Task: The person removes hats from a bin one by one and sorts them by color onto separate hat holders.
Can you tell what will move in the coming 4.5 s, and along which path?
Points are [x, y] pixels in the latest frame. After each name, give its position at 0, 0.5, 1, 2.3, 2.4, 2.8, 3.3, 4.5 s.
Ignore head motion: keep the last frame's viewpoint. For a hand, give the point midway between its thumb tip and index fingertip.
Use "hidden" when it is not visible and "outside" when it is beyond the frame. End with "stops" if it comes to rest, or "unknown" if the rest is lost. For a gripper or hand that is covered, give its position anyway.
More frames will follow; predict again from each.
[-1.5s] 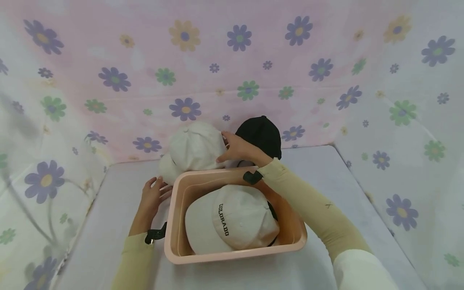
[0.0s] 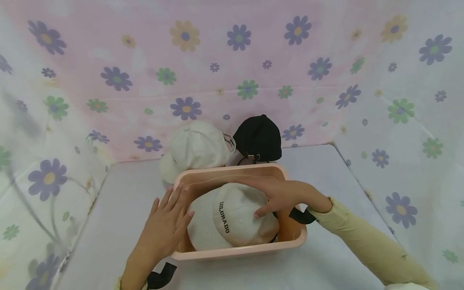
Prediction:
white COLORADO baseball cap: [233, 216] [234, 216] [234, 216] [231, 216] [231, 216] [235, 213] [238, 207] [206, 125]
right hand: [237, 199] [249, 207] [246, 208] [230, 208] [231, 208] [233, 201] [238, 186] [202, 90]

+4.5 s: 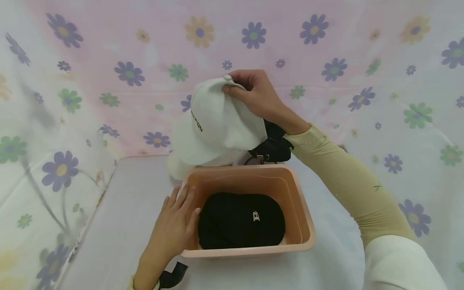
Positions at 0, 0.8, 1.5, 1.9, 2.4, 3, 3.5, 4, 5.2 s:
white COLORADO baseball cap: [219, 123] [200, 142] [199, 144] [199, 144] [201, 145] [200, 144] [201, 140] [202, 139] [203, 143]
left hand: [193, 198] [193, 197] [193, 198] [193, 199] [148, 177] [156, 160] [165, 154] [166, 152] [169, 159]
right hand: [216, 88] [201, 117] [195, 125] [197, 126] [218, 110] [226, 135] [220, 120] [219, 123] [221, 132]

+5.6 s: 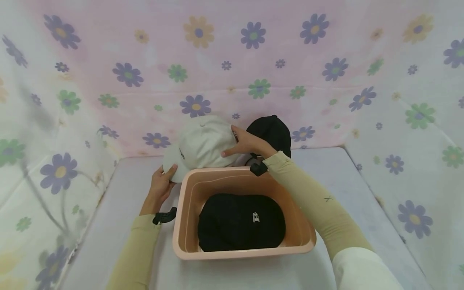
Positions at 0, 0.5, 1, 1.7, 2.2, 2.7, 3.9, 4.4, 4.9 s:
left hand: [171, 162] [170, 161] [169, 158] [170, 157] [173, 160] [172, 165] [167, 174] [191, 199] [208, 206]
right hand: [221, 138] [222, 140] [221, 140] [221, 140] [222, 144] [222, 142] [237, 170] [256, 197] [274, 213]

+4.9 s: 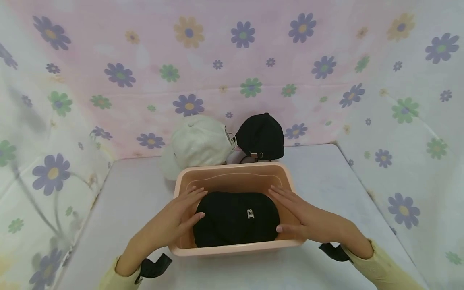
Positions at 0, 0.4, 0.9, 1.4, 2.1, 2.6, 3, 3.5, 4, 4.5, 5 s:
black baseball cap with white emblem: [236, 219] [236, 219] [236, 219] [236, 219] [235, 218] [236, 219] [235, 218] [236, 218] [236, 218] [234, 217] [229, 212]
left hand: [202, 203] [210, 192] [214, 205] [213, 212] [212, 214] [219, 210] [229, 203] [232, 210] [233, 206] [229, 196] [222, 182]

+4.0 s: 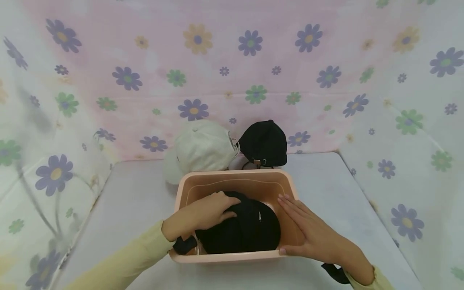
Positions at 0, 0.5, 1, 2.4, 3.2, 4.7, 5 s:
black baseball cap with white emblem: [239, 224] [237, 224] [233, 218] [244, 138] [268, 121] [266, 143] [266, 143]
left hand: [236, 212] [232, 202] [226, 188] [238, 99] [265, 87] [237, 122] [234, 128]
right hand: [272, 223] [272, 224] [272, 224] [275, 220] [275, 221] [294, 179] [296, 155]

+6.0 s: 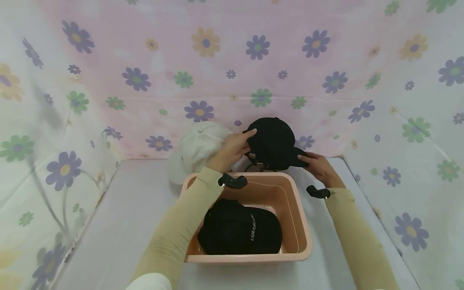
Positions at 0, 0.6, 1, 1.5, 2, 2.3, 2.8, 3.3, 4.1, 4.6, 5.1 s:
left hand: [249, 132] [249, 141] [247, 143] [247, 143] [248, 136] [242, 159] [229, 187] [223, 210] [232, 208] [242, 204] [243, 208]
right hand: [296, 153] [295, 150] [295, 152] [295, 156] [291, 142] [281, 164] [271, 215] [272, 230] stops

